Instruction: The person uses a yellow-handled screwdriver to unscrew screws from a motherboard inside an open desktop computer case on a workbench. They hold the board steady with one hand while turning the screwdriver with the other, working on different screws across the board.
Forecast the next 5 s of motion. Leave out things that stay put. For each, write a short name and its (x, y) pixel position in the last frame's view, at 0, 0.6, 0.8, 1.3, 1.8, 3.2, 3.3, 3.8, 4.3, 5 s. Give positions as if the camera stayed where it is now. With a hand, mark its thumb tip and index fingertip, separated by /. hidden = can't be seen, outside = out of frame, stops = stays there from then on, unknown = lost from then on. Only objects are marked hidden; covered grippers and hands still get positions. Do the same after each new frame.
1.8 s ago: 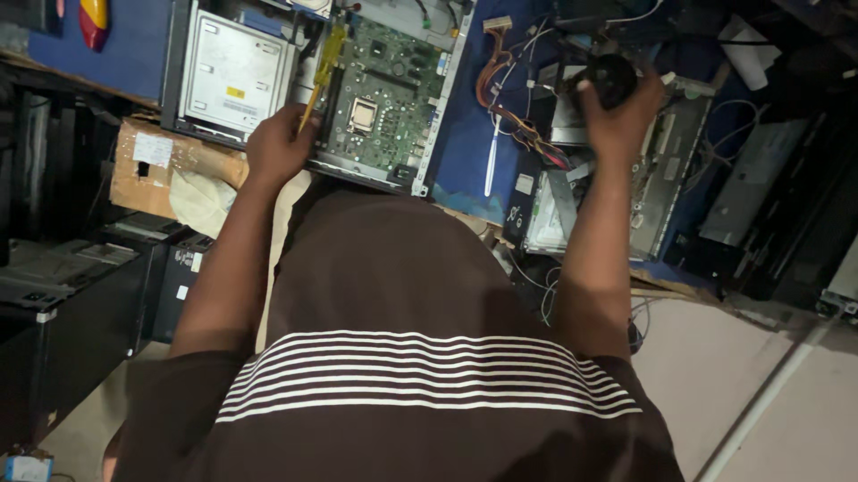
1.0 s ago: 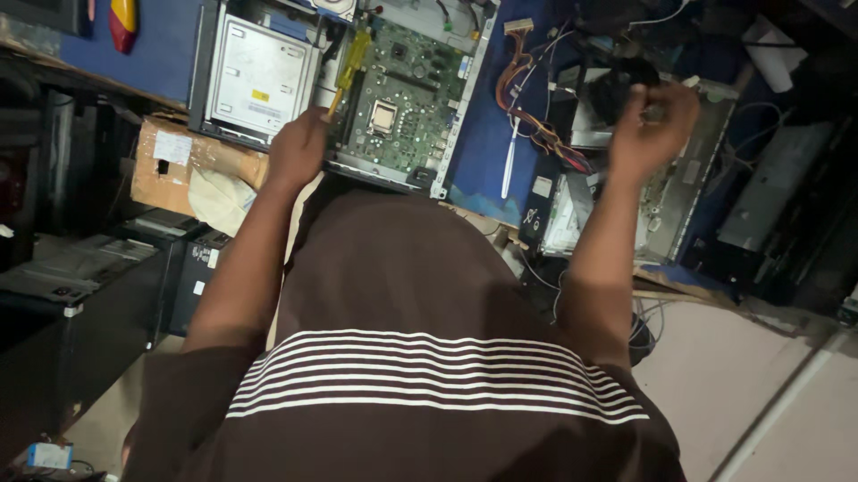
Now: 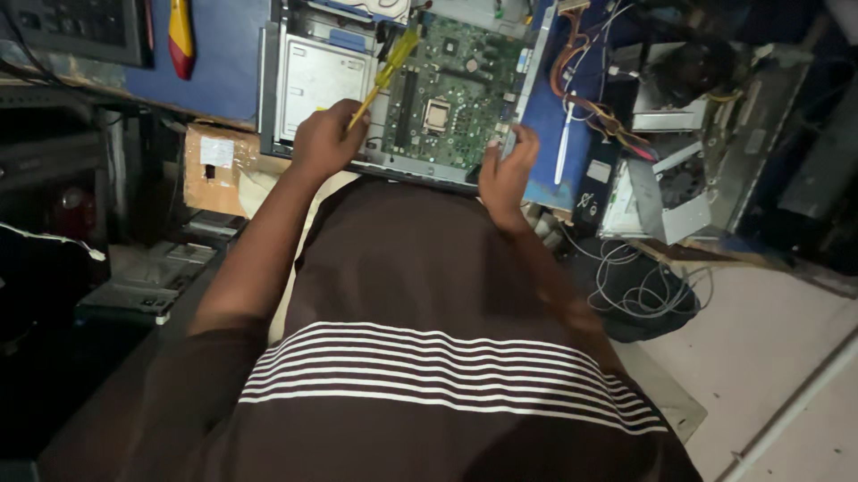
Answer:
yellow-handled screwdriver: (382, 78) (418, 73) (488, 139) (475, 149) (467, 154) (426, 179) (419, 178) stops
left hand: (364, 119)/(362, 112) (381, 118)/(395, 109) (438, 153)/(447, 138) (443, 156)/(452, 143) (438, 162)/(447, 151) (420, 183)/(425, 165) (418, 185)/(424, 166) (413, 175)/(420, 166) (418, 183)/(423, 169) (420, 180)/(423, 168)
right hand: (495, 140)/(516, 121) (481, 130)/(509, 109) (492, 156)/(523, 108) (461, 151)/(480, 126) (455, 154)/(474, 130) (453, 180)/(439, 194) (441, 184)/(433, 202) (403, 172)/(411, 172) (398, 219)/(401, 202) (400, 220)/(406, 189)

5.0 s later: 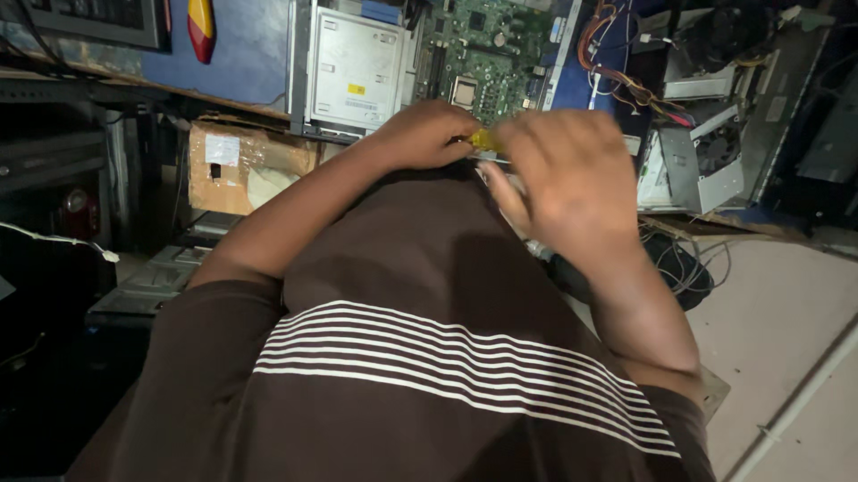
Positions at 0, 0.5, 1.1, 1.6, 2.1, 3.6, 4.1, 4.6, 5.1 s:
yellow-handled screwdriver: (481, 139) (484, 140) (501, 139) (553, 154) (597, 173) (629, 148) (552, 73) (527, 3) (522, 4)
left hand: (470, 152)/(471, 140) (471, 151)/(478, 140) (441, 132)/(461, 119) (435, 125)/(443, 122) (450, 124)/(449, 125) unknown
right hand: (493, 175)/(506, 137) (498, 173)/(505, 131) (500, 152)/(525, 128) (566, 163)/(595, 148) (612, 178)/(635, 167) (642, 163)/(666, 147) (575, 74)/(595, 41) outside (531, 1)/outside

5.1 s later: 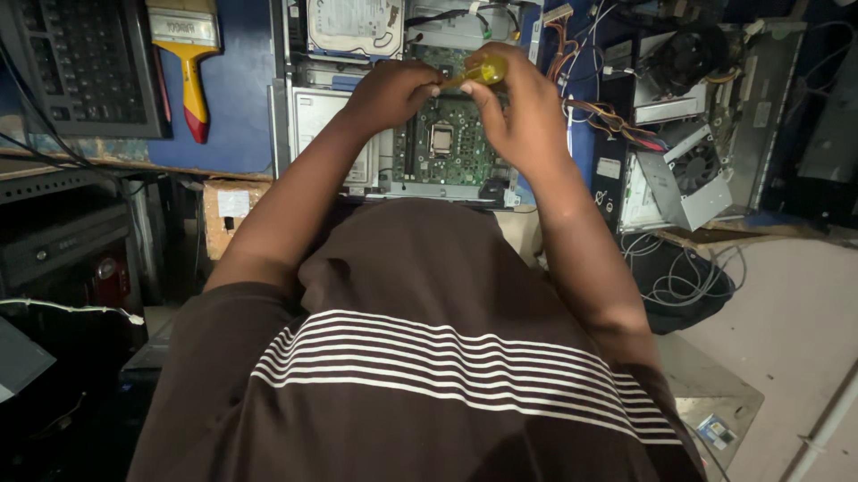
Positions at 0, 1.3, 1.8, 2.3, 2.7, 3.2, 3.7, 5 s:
yellow-handled screwdriver: (469, 75) (459, 92) (457, 64) (439, 87) (444, 79) (453, 74) (454, 77) (660, 149)
left hand: (436, 92)/(442, 82) (431, 97)/(440, 84) (451, 98)/(438, 81) (453, 98)/(447, 79) (446, 91)/(450, 71) (453, 88)/(448, 75) (448, 94)/(447, 81) (484, 12)/(487, 3)
right hand: (467, 83)/(481, 56) (484, 59)/(472, 88) (436, 68)/(456, 69) (460, 110)/(457, 60) (450, 119)/(438, 93) (450, 93)/(462, 55) (441, 78)/(461, 57) (691, 155)/(716, 143)

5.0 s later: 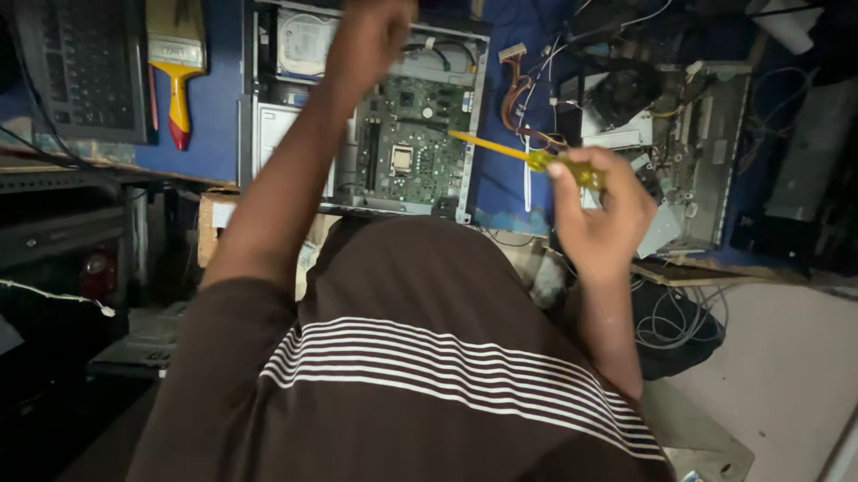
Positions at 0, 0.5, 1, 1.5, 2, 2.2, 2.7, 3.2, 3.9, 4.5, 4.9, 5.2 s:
yellow-handled screwdriver: (530, 157) (563, 200) (554, 183) (432, 89) (397, 45) (399, 44) (399, 42) (400, 42) (383, 56) (368, 30) (369, 31) (379, 40)
right hand: (557, 163)/(574, 151) (594, 209)/(607, 200) (583, 197)/(603, 183) (423, 87)/(443, 54) (372, 30)/outside (376, 31)/outside (378, 33)/outside (379, 31)/outside (375, 5)/(396, 56) (359, 41)/(340, 19) (369, 45)/(347, 18) (385, 40)/(374, 21)

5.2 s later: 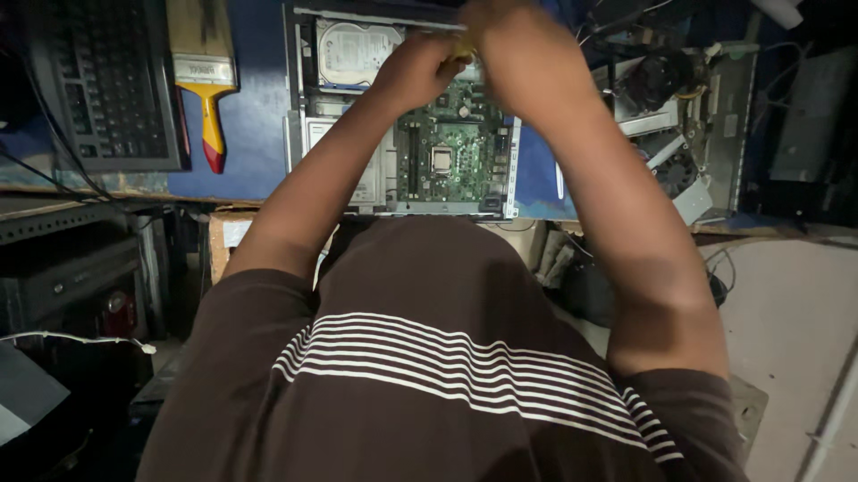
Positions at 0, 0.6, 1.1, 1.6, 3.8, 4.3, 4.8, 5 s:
yellow-handled screwdriver: (465, 48) (473, 58) (505, 77) (582, 167) (592, 211) (565, 192) (545, 179) (543, 202)
left hand: (466, 64)/(462, 60) (457, 81)/(455, 64) (437, 87)/(447, 74) (429, 73)/(430, 74) unknown
right hand: (491, 49)/(482, 31) (460, 59)/(480, 19) (506, 70)/(526, 36) (601, 168)/(633, 156) (607, 221)/(634, 206) (594, 203)/(620, 178) (560, 186)/(580, 163) (556, 204)/(573, 180)

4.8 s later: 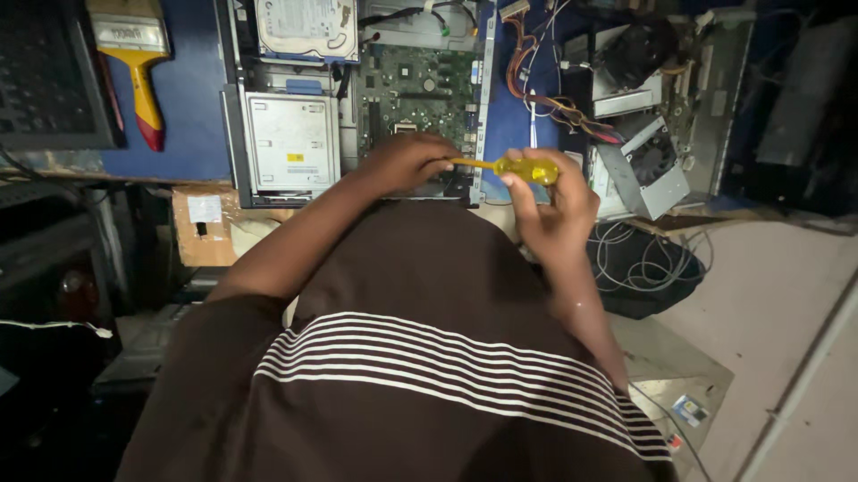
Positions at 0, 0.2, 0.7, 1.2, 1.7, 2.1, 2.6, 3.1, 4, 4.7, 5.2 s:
yellow-handled screwdriver: (500, 166) (498, 191) (475, 159) (502, 5) outside outside outside outside outside outside outside
left hand: (451, 172)/(459, 162) (443, 188)/(453, 179) (423, 159)/(429, 151) (475, 44)/(482, 33) (475, 36)/(480, 32) (478, 36)/(485, 29) (478, 35)/(481, 32) (490, 18)/(496, 8) (507, 16)/outside (506, 18)/outside (502, 22)/outside
right hand: (511, 177)/(531, 152) (505, 197)/(522, 171) (483, 164)/(500, 140) outside outside outside outside outside outside outside outside

